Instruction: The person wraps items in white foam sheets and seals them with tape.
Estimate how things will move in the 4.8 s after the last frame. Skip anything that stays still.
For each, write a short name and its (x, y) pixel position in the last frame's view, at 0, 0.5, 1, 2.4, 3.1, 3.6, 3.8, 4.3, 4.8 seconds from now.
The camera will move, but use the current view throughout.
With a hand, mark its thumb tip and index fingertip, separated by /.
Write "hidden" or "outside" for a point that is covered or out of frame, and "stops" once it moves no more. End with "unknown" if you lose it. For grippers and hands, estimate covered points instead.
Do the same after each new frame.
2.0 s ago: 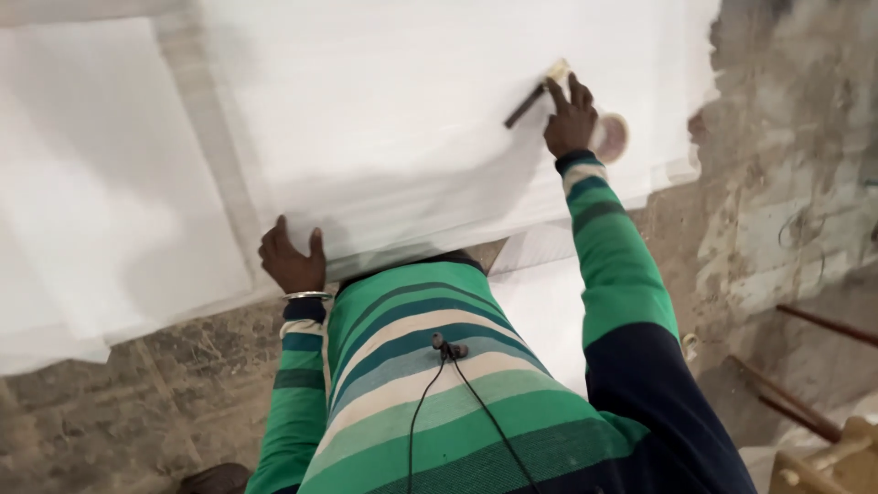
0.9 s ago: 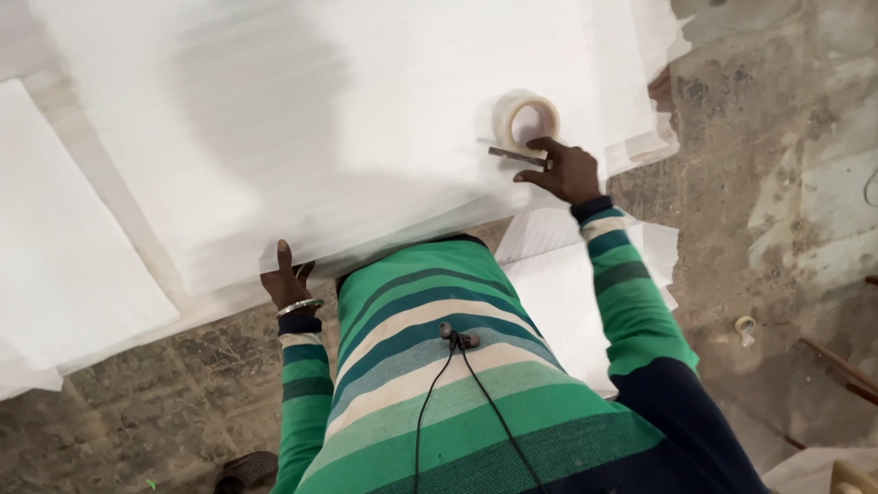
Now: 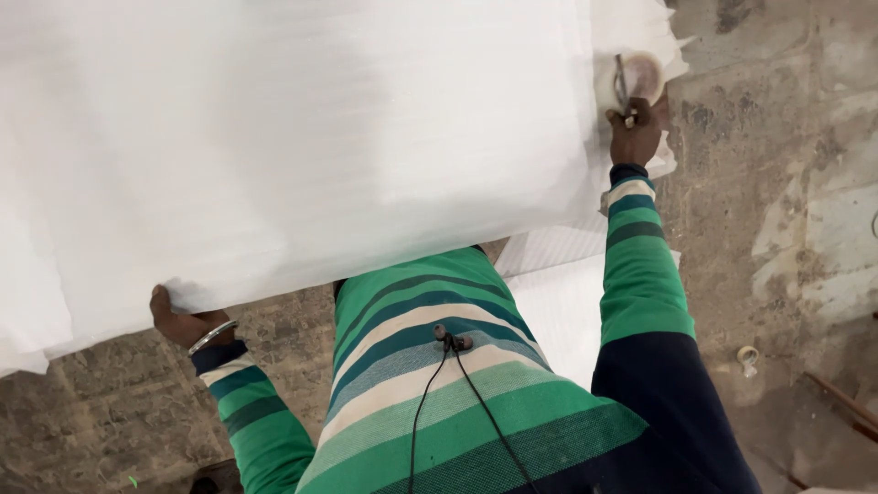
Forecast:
knife with dark blade and pale taped handle: (624, 96) (566, 160) stops
roll of clear tape: (632, 82) (604, 120) stops
large white foam sheet: (316, 130) (302, 134) (304, 136) (296, 129) (351, 92) (344, 91) (344, 93) (345, 104) (344, 106)
left hand: (157, 290)/(165, 283) (202, 289)/(206, 281) (168, 274)/(176, 264) (88, 244)/outside (117, 219)/(123, 230) (139, 225)/(135, 247) (136, 229)/(134, 250) (144, 247)/(151, 262) (138, 257)/(142, 263)
right hand: (611, 111)/(631, 101) (526, 119)/(570, 71) (425, 219)/(387, 184) (439, 163)/(446, 148) (443, 73)/(454, 63) (362, 143)/(358, 102) (357, 167)/(356, 126) (555, 94)/(617, 67) (595, 139)/(612, 111)

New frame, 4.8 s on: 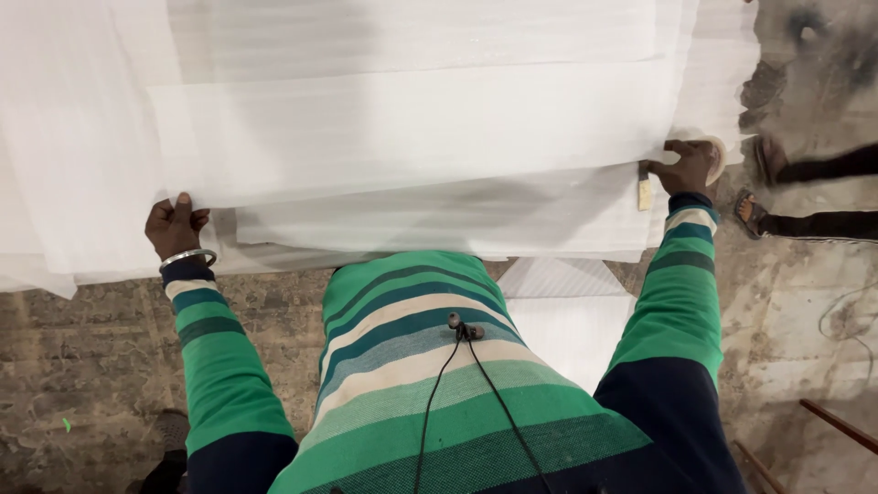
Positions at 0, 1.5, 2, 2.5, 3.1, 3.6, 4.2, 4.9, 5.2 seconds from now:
large white foam sheet: (412, 89) (429, 77) (425, 83) (424, 81) (424, 78) (419, 64) (424, 55) (418, 87) (425, 84)
left hand: (182, 193)/(184, 201) (187, 159)/(186, 170) (192, 175)/(189, 175) (193, 175)/(190, 177) (194, 177)/(189, 179) (185, 161)/(176, 161) (180, 142)/(177, 148) (222, 152)/(223, 159) (231, 167)/(230, 157)
right hand: (645, 167)/(664, 145) (660, 142)/(667, 143) (656, 144)/(666, 143) (657, 136)/(669, 136) (654, 135)/(668, 134) (657, 129)/(671, 129) (647, 120)/(676, 104) (226, 176)/(178, 153) (245, 163)/(211, 147)

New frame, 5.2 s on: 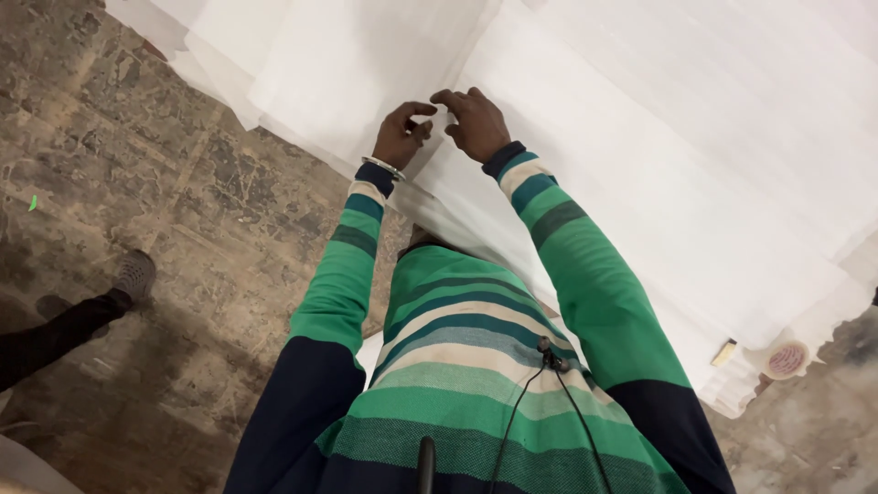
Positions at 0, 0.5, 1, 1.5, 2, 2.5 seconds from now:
large white foam sheet: (658, 172) (655, 165) (663, 180) (631, 181) (636, 172) (675, 191)
left hand: (429, 121)/(433, 112) (434, 120)/(431, 119) (438, 116)/(437, 119) (436, 111)/(436, 112) (505, 148)/(512, 130) (520, 163)/(526, 136)
right hand: (450, 128)/(436, 99) (442, 121)/(439, 113) (465, 142)/(463, 123) (648, 278)/(656, 273) (664, 272)/(674, 271) unknown

